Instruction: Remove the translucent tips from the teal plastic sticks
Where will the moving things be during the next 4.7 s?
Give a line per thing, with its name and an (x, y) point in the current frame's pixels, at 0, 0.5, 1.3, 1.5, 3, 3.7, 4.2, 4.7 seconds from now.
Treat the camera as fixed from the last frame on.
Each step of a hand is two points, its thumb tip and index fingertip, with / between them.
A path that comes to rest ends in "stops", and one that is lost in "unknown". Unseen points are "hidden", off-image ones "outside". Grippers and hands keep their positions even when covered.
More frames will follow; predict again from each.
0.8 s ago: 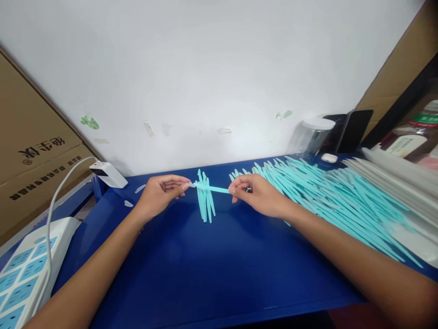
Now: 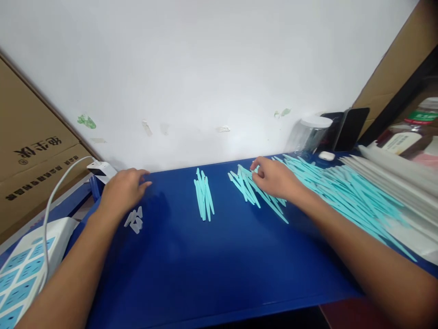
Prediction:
teal plastic stick: hidden (209, 196) (216, 190) (221, 193) (214, 184) (211, 181) (211, 178) (214, 176)
teal plastic stick: hidden hidden (214, 195) (227, 195) stops
translucent plastic tip: hidden hidden (176, 199) (177, 196) (189, 184) (188, 180) (186, 177) (187, 176)
left hand: (153, 182)/(153, 176) (158, 191)/(156, 190) (177, 202)/(173, 205) (181, 194)/(181, 192) (187, 184)/(186, 181) (185, 182)/(183, 177) stops
right hand: (256, 175)/(253, 172) (226, 197)/(222, 190) (225, 201)/(229, 202) (230, 197)/(234, 203) (231, 186)/(231, 191) (229, 184)/(229, 188) (230, 181)/(229, 186) (230, 179)/(230, 183)

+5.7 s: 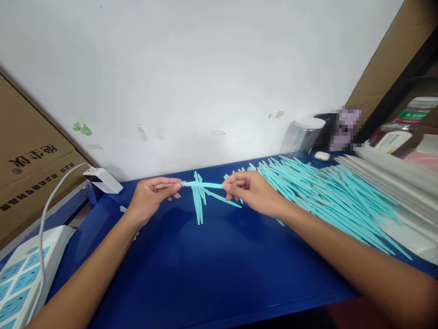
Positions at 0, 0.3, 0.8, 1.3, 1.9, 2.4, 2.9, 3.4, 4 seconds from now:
teal plastic stick: (206, 185) (204, 189) (205, 182) (207, 184) (208, 181) (210, 191) (248, 180) hidden hidden
teal plastic stick: (223, 199) (223, 199) (223, 199) (223, 199) (223, 199) (223, 199) (223, 199) (219, 198) (224, 185)
translucent plastic tip: (184, 184) (186, 186) (182, 181) (181, 185) (182, 180) (192, 192) hidden hidden hidden
translucent plastic tip: hidden hidden hidden hidden hidden hidden hidden (142, 215) (176, 200)
left hand: (183, 188)/(182, 183) (186, 189)/(186, 184) (180, 183)/(179, 183) (177, 181)/(174, 189) (179, 182)/(178, 180) (190, 194)/(189, 191) (139, 205)/(135, 200) (143, 218)/(139, 216) (175, 201)/(175, 200)
right hand: (223, 188)/(223, 192) (221, 194)/(222, 200) (223, 187)/(224, 192) (225, 184)/(227, 188) (225, 183)/(228, 188) (222, 192)/(223, 197) (249, 180)/(250, 181) (229, 200)/(235, 204) (234, 190)/(238, 192)

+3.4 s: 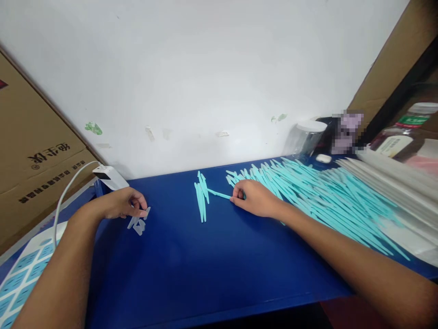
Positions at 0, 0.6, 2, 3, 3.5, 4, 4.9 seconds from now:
teal plastic stick: (223, 196) (228, 183) (219, 195) (215, 187) (217, 190) (249, 179) hidden
translucent plastic tip: (147, 211) (180, 198) (203, 198) (194, 187) (202, 192) hidden hidden
translucent plastic tip: hidden hidden (132, 204) (132, 204) (132, 204) (130, 206) (186, 196)
left hand: (149, 214)/(144, 213) (179, 198)/(179, 197) (198, 199)/(199, 198) (192, 191)/(191, 186) (199, 196)/(197, 193) (140, 211)/(132, 205) (188, 198)/(183, 199)
right hand: (232, 199)/(237, 203) (237, 189)/(240, 191) (224, 190)/(226, 196) (226, 185)/(230, 189) (223, 189)/(226, 194) (250, 172)/(253, 178) (218, 204)/(220, 207)

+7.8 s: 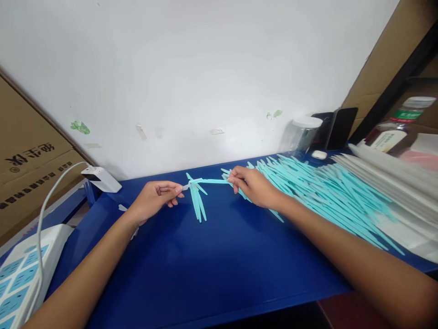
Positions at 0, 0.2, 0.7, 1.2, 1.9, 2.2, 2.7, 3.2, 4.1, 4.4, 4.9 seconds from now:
teal plastic stick: (212, 181) (211, 182) (209, 192) (246, 179) hidden hidden hidden hidden hidden hidden hidden
teal plastic stick: hidden hidden hidden (201, 206) (201, 206) (204, 197) (210, 195) (210, 186) (206, 190) (206, 193) (228, 186)
translucent plastic tip: (186, 186) (185, 185) (192, 193) hidden hidden hidden hidden hidden hidden hidden hidden
translucent plastic tip: hidden hidden hidden hidden (177, 214) (183, 198) (187, 191) (188, 187) (191, 189) (193, 191) (219, 186)
left hand: (183, 189)/(184, 192) (183, 188)/(183, 190) (190, 193)/(191, 196) (145, 211)/(139, 208) (180, 218)/(171, 218) (185, 200)/(180, 202) (187, 193)/(185, 195) (186, 189)/(185, 189) (189, 193)/(187, 188) (192, 195)/(190, 188) (122, 214)/(124, 205)
right hand: (230, 178)/(233, 185) (230, 179)/(234, 186) (227, 188)/(230, 196) (247, 173)/(248, 176) (211, 212)/(201, 198) (210, 216)/(208, 212) (222, 196)/(226, 200) (224, 189)/(224, 193) (220, 191)/(222, 196) (218, 193)/(220, 198) (226, 188)/(230, 189)

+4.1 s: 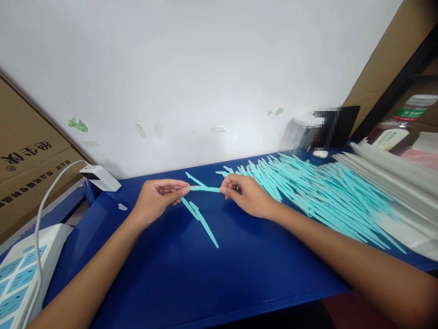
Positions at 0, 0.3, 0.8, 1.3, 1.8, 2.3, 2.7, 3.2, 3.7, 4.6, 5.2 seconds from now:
teal plastic stick: (207, 189) (207, 192) (229, 185) hidden hidden hidden hidden hidden hidden hidden hidden
teal plastic stick: (205, 226) (205, 226) (205, 226) (208, 205) (212, 196) (213, 193) (212, 192) (208, 190) (208, 192) (236, 183) hidden
translucent plastic tip: (192, 188) (194, 190) (220, 185) hidden hidden hidden hidden hidden hidden hidden hidden
translucent plastic tip: (123, 207) (123, 207) (122, 207) (137, 197) (151, 187) (156, 186) (161, 185) (185, 183) (188, 187) hidden hidden
left hand: (190, 191)/(188, 187) (193, 194)/(191, 187) (123, 213)/(124, 204) unknown
right hand: (222, 190)/(223, 195) (220, 192)/(221, 197) (227, 187)/(232, 188) (222, 211)/(224, 212) (228, 201)/(228, 203) (229, 196)/(229, 200) (229, 195)/(228, 198) (221, 194)/(222, 199) (221, 193)/(222, 197) (241, 179)/(242, 184) (235, 186)/(233, 190)

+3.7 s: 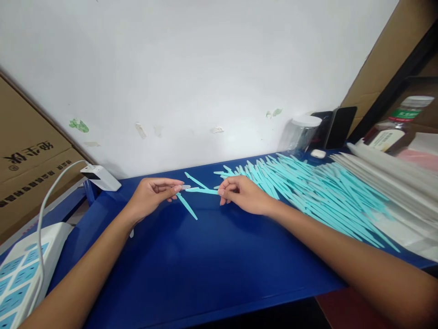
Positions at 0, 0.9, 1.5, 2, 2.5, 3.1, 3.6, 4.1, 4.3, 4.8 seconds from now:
teal plastic stick: (206, 191) (234, 182) hidden hidden hidden hidden hidden hidden hidden hidden
teal plastic stick: (188, 206) (188, 206) (188, 206) (188, 206) (192, 208) (201, 192) (202, 186) (202, 188) (204, 184) (206, 180)
translucent plastic tip: (130, 230) (130, 230) (134, 230) (171, 211) (160, 215) (176, 190) (178, 181) (177, 178) (176, 177) (180, 177)
translucent plastic tip: (126, 223) (126, 223) (130, 221) (188, 197) stops
left hand: (182, 188)/(183, 184) (166, 194)/(163, 193) (135, 227)/(131, 218) (185, 203)/(177, 206) (174, 211)/(169, 209) (176, 186)/(176, 185) (175, 183)/(174, 179) (173, 181)/(172, 175) (173, 181)/(173, 176) (174, 181)/(174, 178)
right hand: (219, 192)/(220, 196) (238, 179)/(239, 183) (232, 185)/(231, 189) (210, 214)/(197, 196) (209, 220)/(208, 220) (217, 196)/(221, 200) (219, 191)/(222, 195) (217, 188)/(221, 195) (219, 183)/(219, 192) (221, 175)/(221, 182)

